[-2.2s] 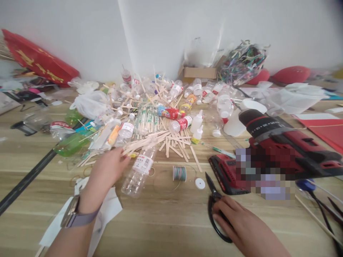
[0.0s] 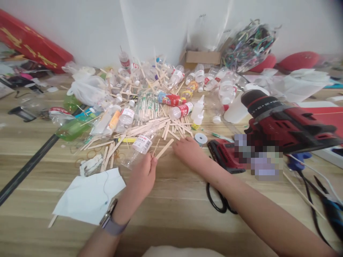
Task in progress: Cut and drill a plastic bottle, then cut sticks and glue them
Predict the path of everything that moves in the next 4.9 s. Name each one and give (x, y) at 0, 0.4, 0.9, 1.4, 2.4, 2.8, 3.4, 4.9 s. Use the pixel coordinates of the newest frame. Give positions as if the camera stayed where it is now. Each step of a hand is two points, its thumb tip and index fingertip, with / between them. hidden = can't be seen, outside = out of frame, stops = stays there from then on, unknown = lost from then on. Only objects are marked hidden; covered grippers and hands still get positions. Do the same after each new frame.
black scissors: (217, 198) (215, 189) (218, 188) (233, 199) stops
white bottle cap with a hole: (199, 166) (199, 166) (199, 166) (199, 166) (142, 193) (182, 172) (187, 156) (187, 156)
wooden popsicle stick: (163, 149) (172, 167) (179, 183) (178, 180) (137, 168) (159, 173) (165, 171) (163, 175)
wooden popsicle stick: (156, 148) (164, 164) (175, 182) (173, 182) hidden hidden hidden hidden
left hand: (154, 160)/(157, 166) (159, 176)/(160, 186) (163, 187)/(164, 192) (157, 190)/(162, 193) (125, 183)/(126, 188) (139, 188)/(143, 194) (158, 191)/(162, 195) (160, 198)/(164, 207)
right hand: (179, 151)/(178, 153) (207, 172)/(212, 174) (219, 190)/(221, 191) (208, 172)/(207, 167) (146, 198)/(147, 198) (182, 176)/(179, 172) (185, 185)/(179, 174) (187, 204)/(184, 202)

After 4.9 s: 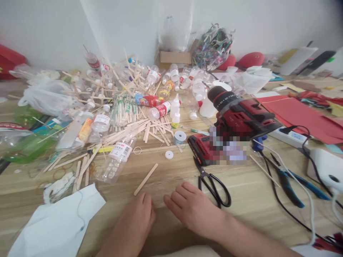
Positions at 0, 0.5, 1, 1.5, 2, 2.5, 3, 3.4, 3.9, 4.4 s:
black scissors: (211, 185) (211, 185) (208, 190) (202, 208) (175, 211) (190, 173) (170, 184) (166, 186) (165, 186) (163, 187)
wooden popsicle stick: hidden (163, 206) (163, 207) (163, 207) (166, 205) (168, 204) (168, 195) stops
left hand: (145, 205)/(150, 213) (145, 203)/(151, 210) (119, 201)/(122, 210) (144, 202)/(143, 189) (171, 216)/(177, 221) (154, 207)/(159, 211) (152, 207)/(160, 201) (146, 212)/(159, 200) (148, 213)/(160, 200) (150, 212)/(159, 198)
right hand: (172, 204)/(169, 203) (175, 208)/(168, 194) (213, 184)/(209, 177) (197, 188)/(195, 188) (186, 189)/(180, 179) (188, 181)/(195, 189) (186, 187)/(185, 187) (186, 191)/(182, 193) (183, 191)/(182, 192) (190, 192)/(184, 195)

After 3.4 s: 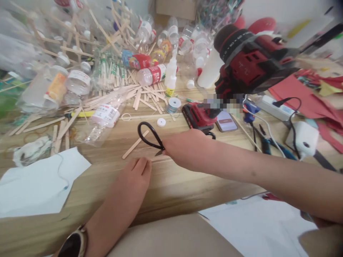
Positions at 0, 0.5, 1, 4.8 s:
wooden popsicle stick: (158, 158) (157, 159) (157, 159) (136, 158)
left hand: (135, 172)/(149, 163) (138, 173)/(150, 163) (139, 172)/(149, 162) (80, 161)/(92, 164)

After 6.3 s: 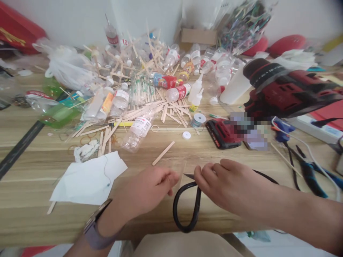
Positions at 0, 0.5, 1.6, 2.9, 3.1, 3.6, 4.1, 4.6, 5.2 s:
black scissors: (192, 196) (207, 169) (208, 175) (195, 162) (196, 163) (193, 160) (187, 175) (194, 162) (193, 156)
wooden popsicle stick: (180, 176) (183, 193) (187, 165) (177, 150) (175, 149) (175, 144) (174, 146) (174, 145) (175, 148)
left hand: (176, 173)/(170, 192) (177, 181)/(184, 181) (180, 172)/(183, 181) (169, 166)/(176, 164) (169, 161)/(174, 158) (170, 158)/(175, 155) stops
right hand: (212, 181)/(203, 180) (209, 175)/(217, 182) (198, 182)/(206, 201) (187, 166)/(188, 178) (184, 163)/(189, 181) (180, 159)/(185, 176) (184, 162)/(182, 170) (182, 158)/(184, 174) (184, 160)/(185, 175)

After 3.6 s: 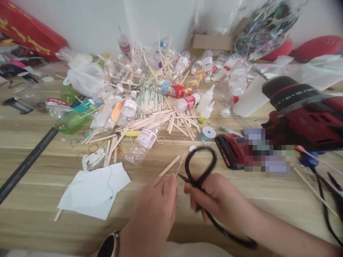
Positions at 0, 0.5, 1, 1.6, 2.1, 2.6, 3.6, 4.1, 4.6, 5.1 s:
black scissors: (199, 186) (192, 201) (200, 188) (199, 179) (202, 180) (195, 206) (218, 195) (221, 204) (231, 196) (225, 193)
wooden popsicle stick: (180, 167) (179, 170) (179, 168) (179, 172) (181, 168) (181, 170) (185, 173) (185, 175) (188, 174) (189, 174)
left hand: (173, 185)/(179, 179) (173, 188)/(179, 180) (173, 186)/(180, 178) (173, 188)/(181, 180) (174, 190)/(181, 179) (175, 193)/(183, 181) (174, 176)/(174, 202) (176, 180)/(176, 203) (180, 179)/(175, 206) (183, 183)/(178, 202)
right hand: (185, 183)/(189, 202) (189, 187)/(186, 193) (187, 182)/(189, 199) (189, 185)/(189, 199) (188, 185)/(187, 197) (196, 186)/(188, 188) (203, 192)/(194, 203) (198, 193)/(195, 203) (201, 197)/(198, 208) (198, 206)/(197, 213)

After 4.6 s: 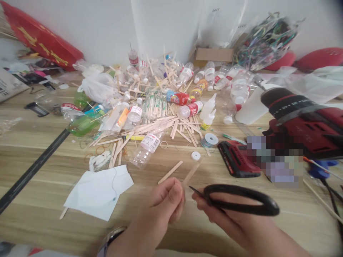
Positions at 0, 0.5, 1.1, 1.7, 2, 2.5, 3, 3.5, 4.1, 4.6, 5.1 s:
black scissors: (230, 199) (225, 197) (228, 214) (215, 228) (217, 231) (226, 230) (229, 220) (238, 230) (239, 237) (239, 238) (231, 238)
wooden popsicle stick: (189, 176) (190, 177) (188, 179) (188, 178) (188, 178) (189, 182) (187, 184) (189, 186) (203, 193) stops
left hand: (181, 181)/(176, 207) (184, 184)/(179, 205) (185, 184)/(179, 205) (186, 186)/(179, 207) (186, 186)/(179, 206) (187, 189)/(188, 200) (187, 192)/(187, 206) (182, 198)/(184, 211) (179, 208)/(187, 193) (185, 210)/(191, 198) (185, 213)/(190, 203)
right hand: (201, 198)/(199, 210) (198, 207)/(197, 216) (199, 202)/(196, 211) (205, 206)/(195, 206) (209, 205)/(195, 203) (200, 206)/(193, 208) (206, 210)/(193, 212) (203, 212)/(193, 209) (205, 215)/(196, 210) (206, 217)/(196, 209) (206, 218)/(196, 213)

